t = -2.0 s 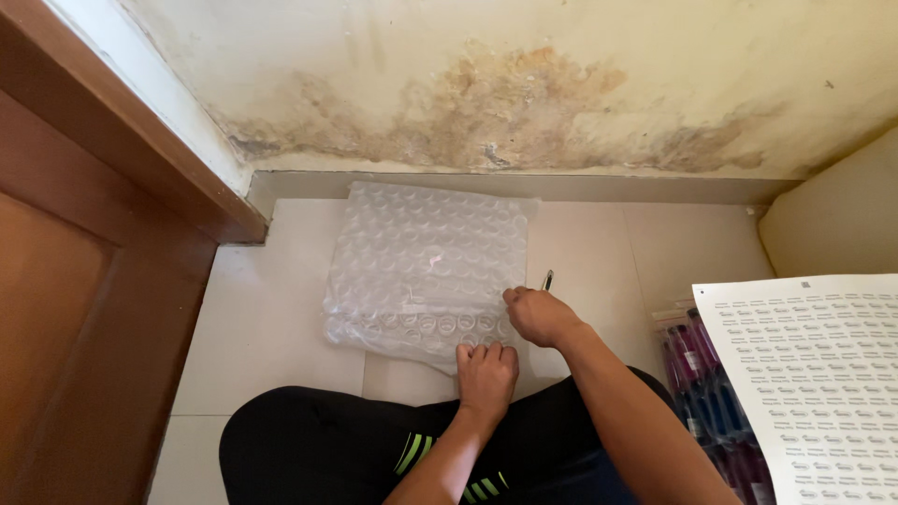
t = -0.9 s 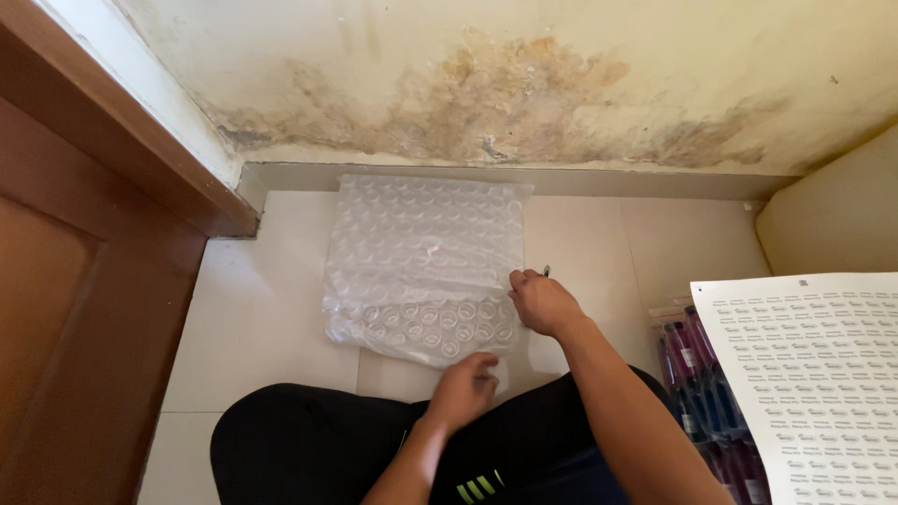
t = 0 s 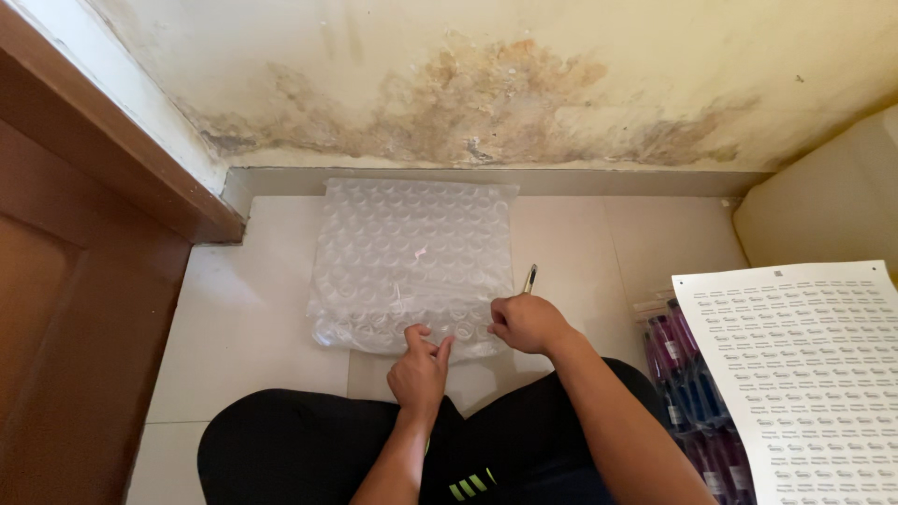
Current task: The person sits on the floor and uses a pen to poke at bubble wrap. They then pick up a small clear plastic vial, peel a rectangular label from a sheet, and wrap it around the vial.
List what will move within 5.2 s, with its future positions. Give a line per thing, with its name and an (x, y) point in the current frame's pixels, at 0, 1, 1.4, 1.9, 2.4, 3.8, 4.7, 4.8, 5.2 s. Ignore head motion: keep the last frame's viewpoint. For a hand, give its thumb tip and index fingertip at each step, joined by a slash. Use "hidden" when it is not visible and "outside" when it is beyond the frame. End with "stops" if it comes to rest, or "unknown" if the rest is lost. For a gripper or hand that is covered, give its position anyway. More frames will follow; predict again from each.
printed label sheet: (805, 382) (893, 470) (870, 500) (437, 426) (301, 384) (518, 262) (531, 368) (535, 267) outside
left hand: (456, 343)/(426, 336) (538, 363)/(530, 365) (651, 354)/(660, 341) (230, 285)/(314, 207) outside (287, 243)/(308, 213) (180, 200)/(228, 196) (204, 218)/(244, 216) (276, 379)/(317, 357)
right hand: (491, 336)/(504, 334) (736, 396)/(747, 390) (732, 435)/(713, 447) (755, 303)/(818, 193) (661, 183)/(666, 180) (770, 216)/(767, 213) unknown

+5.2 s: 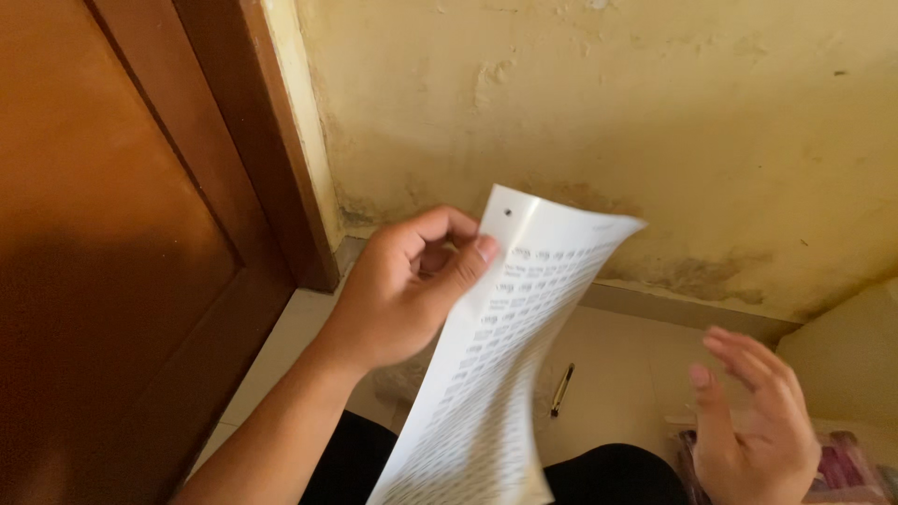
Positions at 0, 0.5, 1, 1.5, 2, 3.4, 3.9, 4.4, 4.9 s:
printed label sheet: (491, 358) (501, 370) (529, 407) (553, 417) (536, 412) (535, 345) (537, 357) (543, 370) (540, 401)
left hand: (495, 259)/(495, 272) (534, 299)/(537, 320) (551, 310)/(549, 279) (522, 331)/(579, 303) (507, 319)/(558, 297) (533, 361)/(555, 314) (506, 344)/(548, 334) (502, 341)/(541, 355) (499, 338)/(518, 366)
right hand: (705, 369)/(713, 348) (579, 294)/(571, 284) (584, 317)/(553, 312) (592, 331)/(571, 337) (577, 329)/(582, 314) (561, 350)/(557, 327) (556, 360)/(553, 333) (575, 347)/(551, 352) (553, 366)/(541, 362)

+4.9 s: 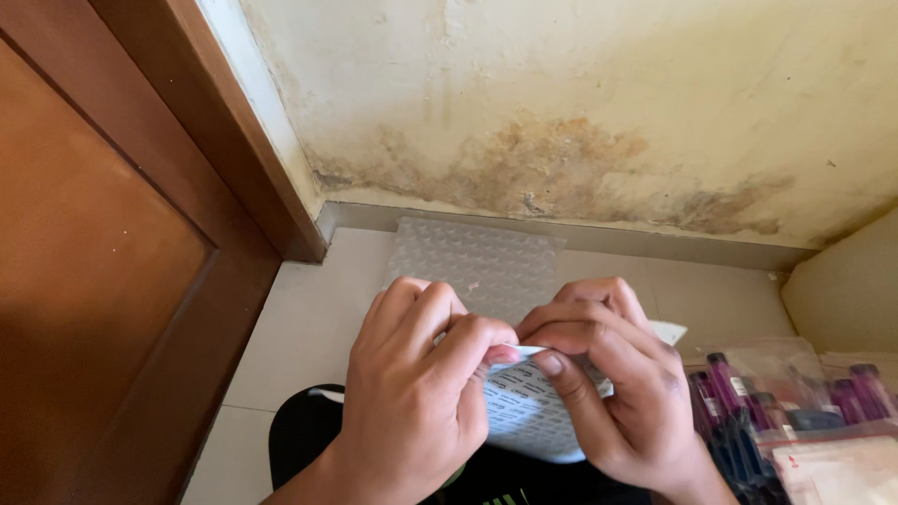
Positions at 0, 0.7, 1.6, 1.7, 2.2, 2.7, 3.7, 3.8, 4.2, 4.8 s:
printed label sheet: (530, 404) (525, 421) (376, 369) (371, 371) (527, 408) (520, 381) (542, 354) (540, 350) (529, 350) (536, 334)
left hand: (477, 333)/(502, 364) (490, 339)/(505, 358) (520, 361)/(524, 365) (495, 341)/(519, 358) (524, 354)/(476, 323) (520, 359)/(512, 357) (507, 352)/(504, 354) (507, 351)/(509, 356) (513, 364)/(490, 369) (522, 364)/(510, 370)
right hand: (544, 361)/(531, 353) (543, 358)/(529, 358) (583, 340)/(576, 353) (602, 329)/(595, 329) (564, 349)/(559, 351) (557, 350)/(560, 339) (616, 339)/(609, 374) (587, 347)/(589, 365) (551, 355)/(553, 349) (543, 359)/(538, 348)

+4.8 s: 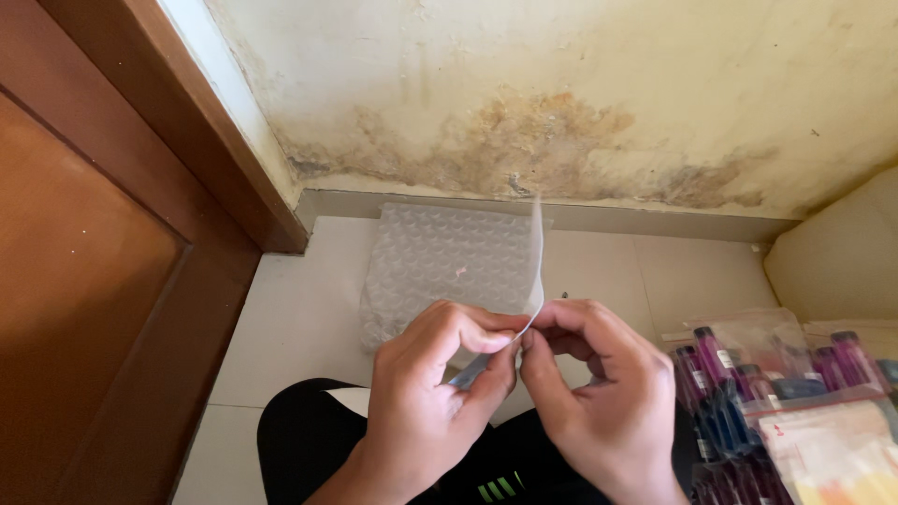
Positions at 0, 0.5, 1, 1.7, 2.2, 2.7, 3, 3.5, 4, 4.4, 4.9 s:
printed label sheet: (528, 320) (544, 303) (509, 333) (453, 309) (424, 298) (430, 284) (433, 309) (444, 323) (466, 335) (498, 369) (496, 380)
white sticker border strip: hidden hidden (549, 297) (688, 264) (743, 279) (635, 368) (599, 336) hidden hidden hidden hidden
left hand: (514, 351)/(502, 360) (529, 348)/(521, 359) (488, 335)/(480, 317) (319, 259)/(312, 248) (256, 249)/(256, 238) (288, 274)/(290, 262) (282, 315)/(294, 304) (316, 277)/(311, 193) (425, 242)/(402, 289) (469, 266)/(475, 270) (470, 275)/(479, 271)
right hand: (535, 345)/(530, 334) (549, 340)/(547, 337) (563, 319)/(560, 320) (763, 322)/(775, 318) (852, 344)/(856, 352) (671, 324)/(657, 326) (579, 272)/(566, 236) (557, 225)/(552, 241) (604, 189)/(599, 168) (497, 278)/(494, 275) (498, 284)/(499, 272)

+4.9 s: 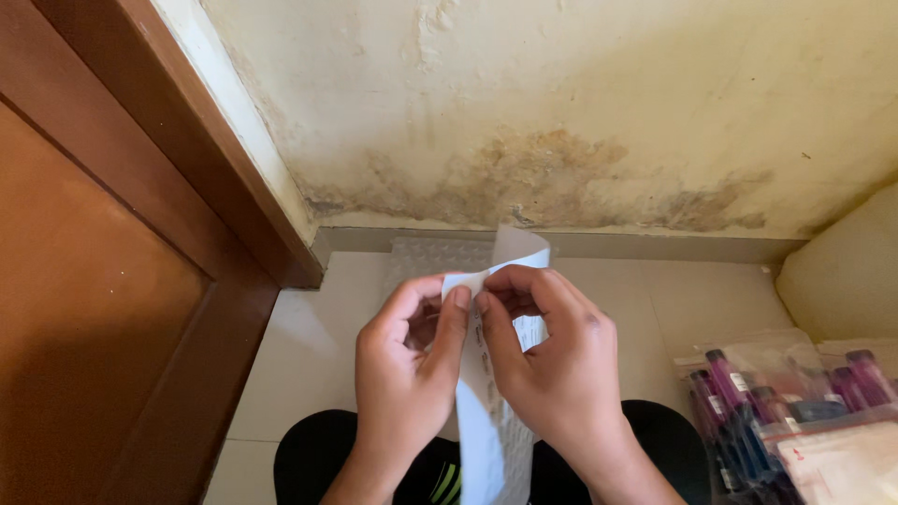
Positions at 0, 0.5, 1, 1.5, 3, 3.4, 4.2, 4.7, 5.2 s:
printed label sheet: (491, 400) (501, 410) (466, 384) (339, 359) (315, 435) (345, 468) (438, 375) (459, 335) (469, 258)
white sticker border strip: hidden hidden (511, 292) (584, 272) (517, 284) (466, 323) (627, 234) (690, 238) (608, 356)
left hand: (463, 302)/(473, 298) (476, 321)/(488, 308) (428, 314)/(435, 301) (212, 259)/(215, 250) (45, 380)/(64, 370) (49, 374)/(59, 374) (483, 229)/(458, 255) (436, 162)/(425, 183) (383, 216)/(386, 215)
right hand: (490, 310)/(490, 299) (499, 318)/(496, 311) (537, 307)/(532, 309) (686, 296)/(688, 302) (552, 306)/(528, 272) (462, 345)/(464, 350) (621, 260)/(619, 190) (696, 276)/(719, 236) (659, 337)/(658, 299)

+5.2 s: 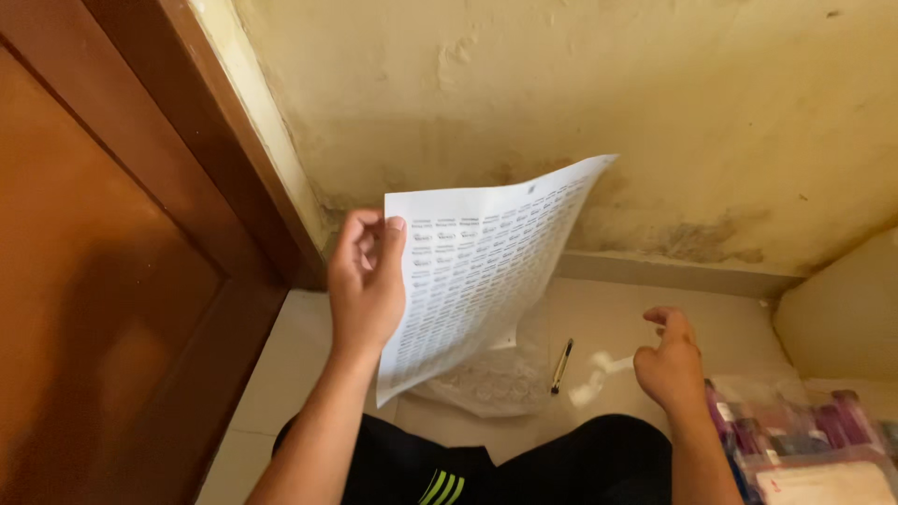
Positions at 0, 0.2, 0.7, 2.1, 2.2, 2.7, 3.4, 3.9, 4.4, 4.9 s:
printed label sheet: (470, 274) (470, 280) (490, 284) (534, 283) (534, 284) (519, 287) (459, 318) (415, 315) (403, 297) (418, 311)
white sticker border strip: (600, 375) (615, 351) (503, 358) (521, 362) (522, 366) (541, 366) (560, 366) (679, 310) (697, 349) (610, 398)
white sticker border strip: hidden hidden hidden hidden hidden hidden (589, 265) (660, 259) (705, 274) (603, 364)
left hand: (395, 231)/(398, 231) (422, 258)/(423, 259) (460, 290)/(458, 283) (514, 329)/(522, 320) (515, 327)/(523, 319) (509, 336)/(518, 329) (343, 296)/(340, 287) (246, 282)/(240, 278) (260, 294)/(249, 287) (275, 310)/(280, 302)
right hand: (651, 360)/(651, 324) (644, 335)/(631, 324) (558, 337)/(537, 309) (539, 339)/(529, 324) (537, 338)/(529, 325) (533, 345)/(530, 345) (653, 313)/(650, 303) (751, 318)/(764, 334) (663, 367)/(683, 354) (569, 282)/(572, 230)

